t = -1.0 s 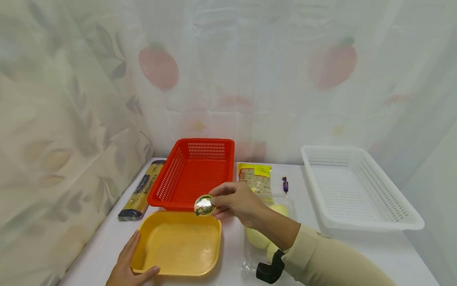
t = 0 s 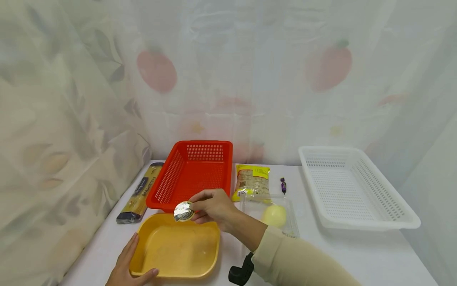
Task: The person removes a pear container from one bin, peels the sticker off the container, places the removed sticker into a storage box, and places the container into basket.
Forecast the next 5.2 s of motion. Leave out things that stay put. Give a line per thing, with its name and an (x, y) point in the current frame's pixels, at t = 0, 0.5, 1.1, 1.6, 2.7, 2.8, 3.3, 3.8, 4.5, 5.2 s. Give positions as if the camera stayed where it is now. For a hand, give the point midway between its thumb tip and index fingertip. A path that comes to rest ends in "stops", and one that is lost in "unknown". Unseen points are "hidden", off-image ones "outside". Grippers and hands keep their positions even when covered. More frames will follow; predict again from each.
round black and gold sticker: (184, 211) (180, 217) (177, 225) (175, 231) (178, 241) (177, 242) (178, 244) (177, 245) stops
right hand: (183, 205) (178, 212) (176, 219) (175, 227) (179, 239) (179, 239) (179, 240) (179, 241) (182, 238) (176, 240)

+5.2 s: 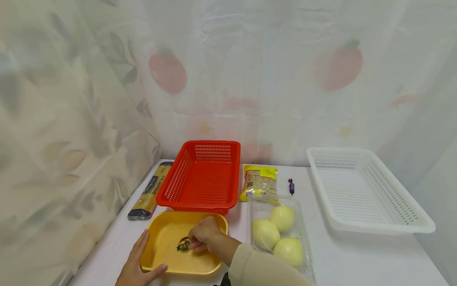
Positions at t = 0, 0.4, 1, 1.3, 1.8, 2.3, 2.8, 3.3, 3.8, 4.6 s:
right hand: (184, 237) (179, 234) (179, 226) (181, 224) (196, 217) (215, 208) (237, 203) (258, 199) (280, 197) (301, 201)

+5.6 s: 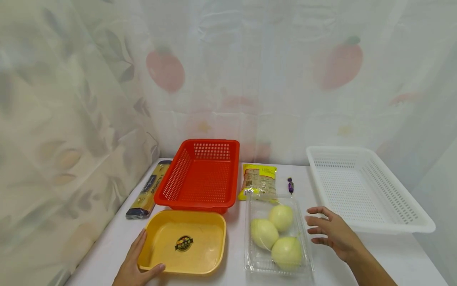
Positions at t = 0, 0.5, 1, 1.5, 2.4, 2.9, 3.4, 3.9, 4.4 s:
right hand: (302, 216) (301, 219) (297, 221) (293, 220) (289, 224) stops

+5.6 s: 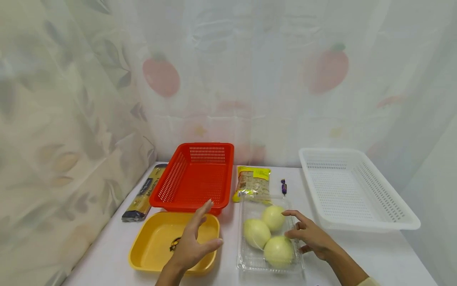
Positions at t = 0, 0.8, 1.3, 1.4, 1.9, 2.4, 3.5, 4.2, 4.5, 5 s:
clear plastic container of pears: (269, 234) (269, 234) (269, 234) (269, 234) (269, 234) (269, 234) (271, 230) (266, 212) (260, 200) (244, 181)
left hand: (211, 221) (232, 223) (241, 223) (242, 224) (248, 227) (251, 227) (251, 220) (245, 200) (238, 188) (222, 168)
right hand: (279, 224) (279, 224) (279, 224) (279, 224) (279, 225) (279, 225) (281, 220) (276, 202) (270, 189) (255, 169)

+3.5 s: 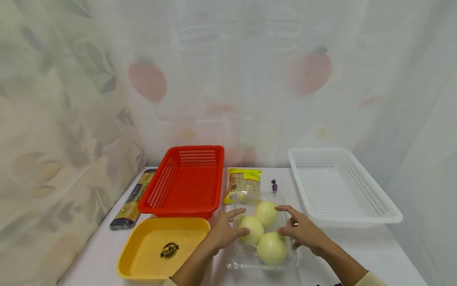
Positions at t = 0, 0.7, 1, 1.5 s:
clear plastic container of pears: (262, 230) (257, 213) (250, 201) (234, 183)
left hand: (243, 222) (236, 202) (228, 190) (212, 171)
right hand: (271, 220) (266, 202) (260, 190) (245, 171)

